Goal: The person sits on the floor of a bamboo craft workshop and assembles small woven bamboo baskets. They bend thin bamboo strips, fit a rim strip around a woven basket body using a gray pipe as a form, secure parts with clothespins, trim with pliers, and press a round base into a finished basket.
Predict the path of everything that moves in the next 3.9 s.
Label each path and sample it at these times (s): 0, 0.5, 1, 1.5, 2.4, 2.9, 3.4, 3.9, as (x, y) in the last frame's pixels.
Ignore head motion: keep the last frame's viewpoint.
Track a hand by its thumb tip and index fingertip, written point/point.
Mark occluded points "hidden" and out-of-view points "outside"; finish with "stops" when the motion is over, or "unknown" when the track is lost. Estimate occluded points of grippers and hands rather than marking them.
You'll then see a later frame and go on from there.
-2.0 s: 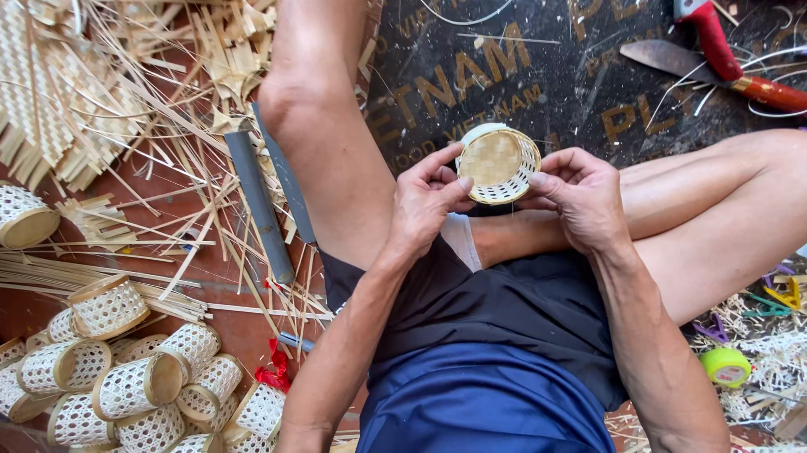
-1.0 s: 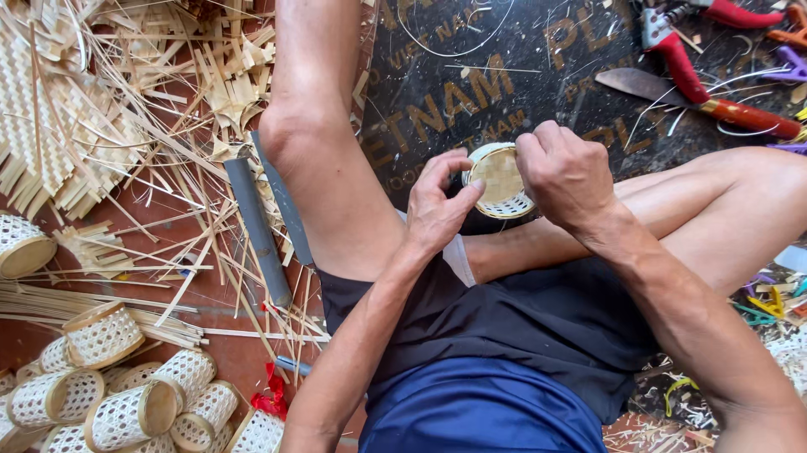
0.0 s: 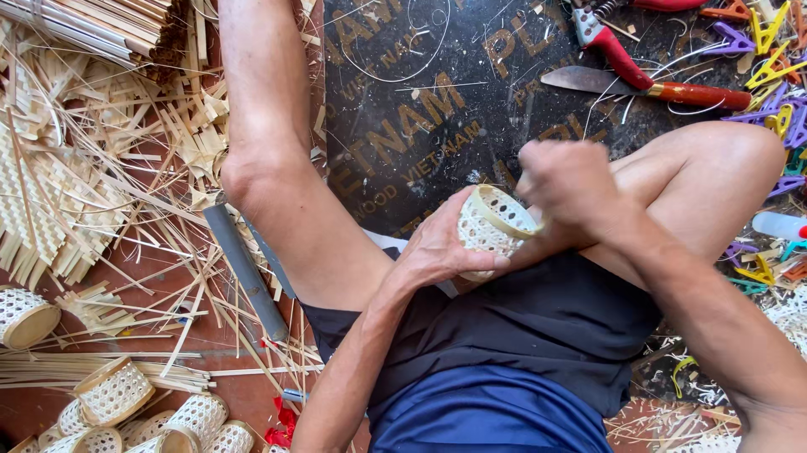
small woven bamboo basket: (496, 226) (486, 157) (445, 149) stops
flat bamboo rim strip: hidden (731, 76) outside outside outside (567, 69) (565, 65) (538, 92)
wide gray pipe: (274, 260) (274, 260) (274, 260) (274, 260) (233, 226) (315, 216) (215, 229) (262, 295)
narrow gray pipe: (245, 272) (245, 272) (245, 272) (245, 272) (245, 272) (245, 272) (245, 272) (215, 244)
left hand: (499, 265)/(482, 188) (496, 203)/(437, 122) (412, 196)/(396, 168) (368, 188)/(358, 169) (262, 207)/(236, 203) (361, 207)/(357, 135) (271, 199)/(224, 202) (243, 238)/(217, 241)
right hand: (528, 170)/(533, 164) outside outside outside (574, 64)/(565, 51) (475, 137)/(468, 141) (534, 76)/(526, 78) (475, 122)/(462, 129)

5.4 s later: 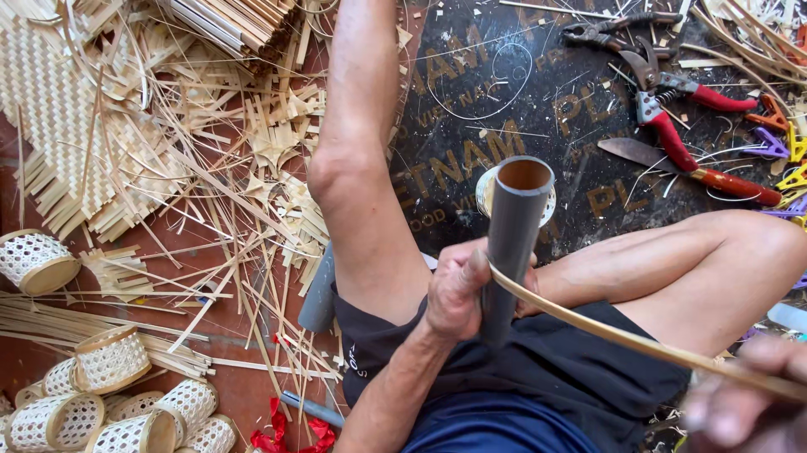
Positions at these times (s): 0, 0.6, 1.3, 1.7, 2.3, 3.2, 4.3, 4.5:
flat bamboo rim strip: (624, 337) (561, 250) (514, 255) (558, 293) (546, 366) (519, 337) (369, 245) (358, 204)
narrow gray pipe: (509, 252) (585, 328) (493, 185) (505, 233) (567, 362) (532, 330) (350, 288) (262, 271)
left hand: (474, 259)/(527, 265) (518, 338)/(552, 338) (492, 217)/(465, 169) (490, 273)/(494, 234) (539, 377)/(581, 365) (502, 333)/(530, 345) (360, 293)/(329, 248) (282, 256)/(260, 247)
right hand: outside/(753, 347) (564, 170)/(529, 161) (545, 315)/(538, 277) (652, 335)/(644, 311) (540, 260)/(517, 256) (541, 345)/(551, 270) (393, 253)/(386, 243) (425, 223)/(419, 200)

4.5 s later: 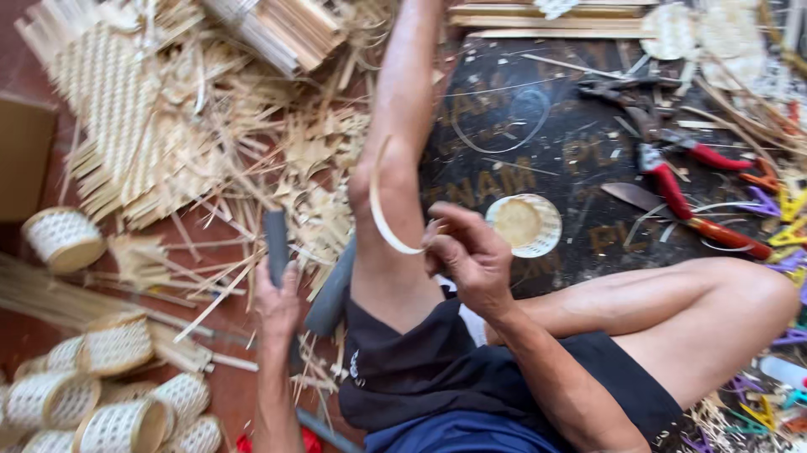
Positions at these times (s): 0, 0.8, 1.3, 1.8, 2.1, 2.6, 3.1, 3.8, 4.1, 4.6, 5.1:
flat bamboo rim strip: (382, 220) (435, 159) (424, 164) (416, 172) (415, 182) (411, 198) (418, 200) (441, 248) (462, 293) (481, 221) (421, 212)
black pliers: (627, 94) (603, 84) (542, 121) (478, 199) (472, 225) (450, 258) (465, 253) (568, 267) (592, 296) (555, 235) (510, 240)
left hand: (299, 265)/(280, 255) (449, 213)/(454, 206) (446, 198)/(454, 191) (459, 197)/(464, 191) (453, 222)/(454, 220) (431, 254)/(428, 253) (436, 250)/(439, 245) (379, 232)/(395, 224) (382, 177)/(413, 168) (481, 229)/(490, 216) (491, 245)/(489, 239)
right hand: (441, 243)/(437, 223) (610, 99)/(620, 81) (544, 145)/(535, 125) (496, 219)/(489, 179) (478, 247)/(475, 216) (451, 283)/(452, 269) (464, 276)/(461, 248) (520, 282)/(533, 255) (571, 292)/(577, 264) (556, 258)/(559, 220) (504, 264)/(513, 238)

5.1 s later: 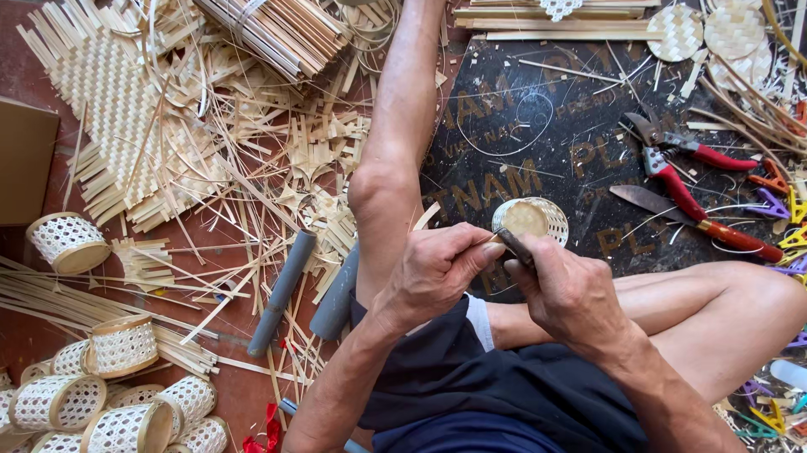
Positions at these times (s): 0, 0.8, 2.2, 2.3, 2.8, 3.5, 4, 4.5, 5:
flat bamboo rim strip: (426, 216) (431, 238) (439, 205) (451, 204) (510, 208) (460, 189) (456, 192) (485, 199) (517, 207)
black pliers: (517, 248) (506, 279) (552, 79) (574, 101) stops
red-handled pruning shears: (672, 156) (672, 156) (672, 156) (672, 156) (664, 157) (574, 289) (567, 287) (573, 286) (651, 153)
left hand: (496, 250)/(495, 244) (483, 280)/(478, 276) (461, 243)/(467, 236) (465, 242)/(472, 235) (505, 215)/(512, 214) (529, 226)/(530, 217) (529, 226)/(529, 216) (527, 232)/(526, 223) (509, 217)/(515, 203)
right hand: (509, 268)/(519, 243) (496, 300)/(499, 271) (549, 103)/(575, 68) (597, 108)/(624, 74) (650, 187)/(680, 140) (540, 316)/(549, 263) (538, 319)/(544, 257) (552, 304)/(556, 270) (629, 170)/(670, 125)

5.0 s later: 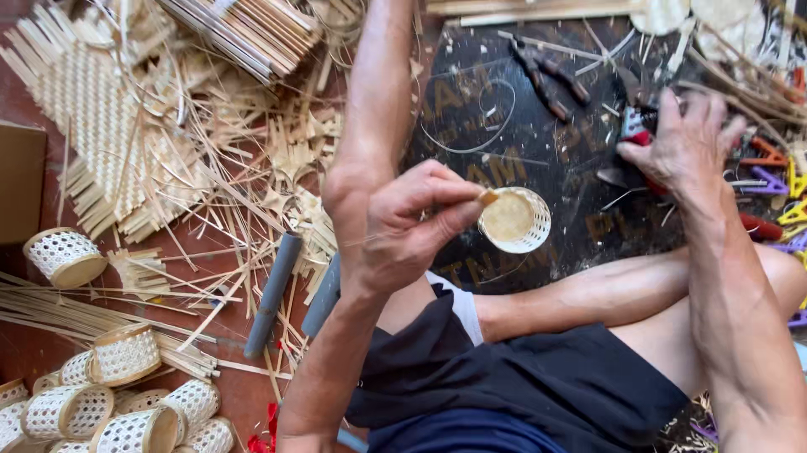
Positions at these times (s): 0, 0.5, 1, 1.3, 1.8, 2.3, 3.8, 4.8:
flat bamboo rim strip: (487, 198) (527, 226) (575, 272) (560, 266) (537, 230) (548, 225) (559, 291) (536, 230)
red-handled pruning shears: (641, 128) (650, 147) stops
left hand: (479, 209)/(485, 194) (416, 234)/(430, 232) (432, 241)/(444, 240) (485, 283)/(495, 275) (474, 276)/(491, 264) (502, 294)/(513, 281) (447, 251)/(473, 240) (487, 289)/(499, 279)
right hand: (619, 147)/(660, 97) (608, 183)/(583, 172) (725, 312)/(685, 293) (604, 353)/(587, 327) (524, 309)/(525, 290) (569, 302)/(557, 282) (696, 330)/(662, 317) (524, 309)/(523, 296)

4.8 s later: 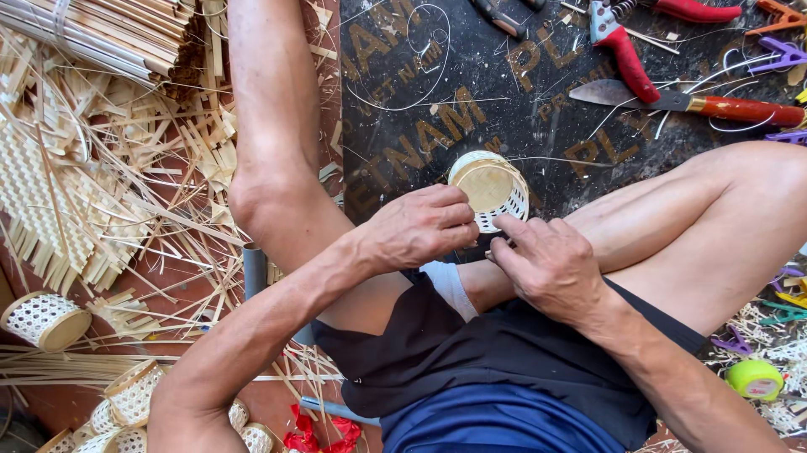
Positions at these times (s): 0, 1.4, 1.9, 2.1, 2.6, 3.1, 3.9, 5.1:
flat bamboo rim strip: (502, 164) (493, 167) (493, 172) (499, 182) (501, 171) (505, 173) (495, 188) (484, 195)
left hand: (460, 245)/(471, 231) (455, 241)/(454, 231) (458, 240)/(450, 233) (458, 242)/(449, 235) (458, 241)/(452, 234) (462, 244)/(454, 236) (459, 254)/(467, 240) (458, 252)/(454, 245)
right hand: (507, 257)/(502, 243) (487, 236)/(481, 219) (487, 255)/(475, 239) (478, 265)/(473, 254) (489, 242)/(481, 226) (500, 241)/(493, 232) (514, 256)/(499, 237) (515, 254)/(506, 239)

